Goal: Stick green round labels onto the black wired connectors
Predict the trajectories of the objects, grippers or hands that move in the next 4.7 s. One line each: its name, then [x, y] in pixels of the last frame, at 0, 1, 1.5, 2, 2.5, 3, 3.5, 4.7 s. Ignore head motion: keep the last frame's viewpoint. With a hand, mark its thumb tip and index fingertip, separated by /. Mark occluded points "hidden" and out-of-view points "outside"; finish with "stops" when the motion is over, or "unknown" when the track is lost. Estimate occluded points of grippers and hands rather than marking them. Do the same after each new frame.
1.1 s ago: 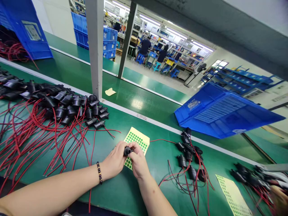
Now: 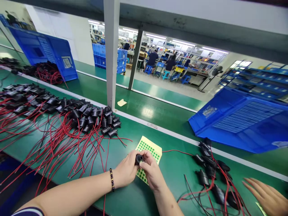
black connector with red wire: [139, 159] [112, 134] stops
black connector with red wire: [198, 160] [214, 160] [226, 153] [139, 168] [138, 164] [138, 155] stops
left hand: [137, 166]/[142, 156] [137, 152]/[136, 144] [137, 147]/[141, 152] [142, 168]/[144, 169] [143, 169]/[143, 165] [140, 161]/[141, 153] [138, 160]/[140, 153] [135, 162]/[140, 152]
right hand: [141, 164]/[141, 156] [192, 158]/[189, 153] [219, 158]/[216, 144] [153, 152]/[150, 147] [155, 152]/[153, 154] [149, 154]/[150, 158] [142, 157]/[141, 160] [140, 160]/[140, 153]

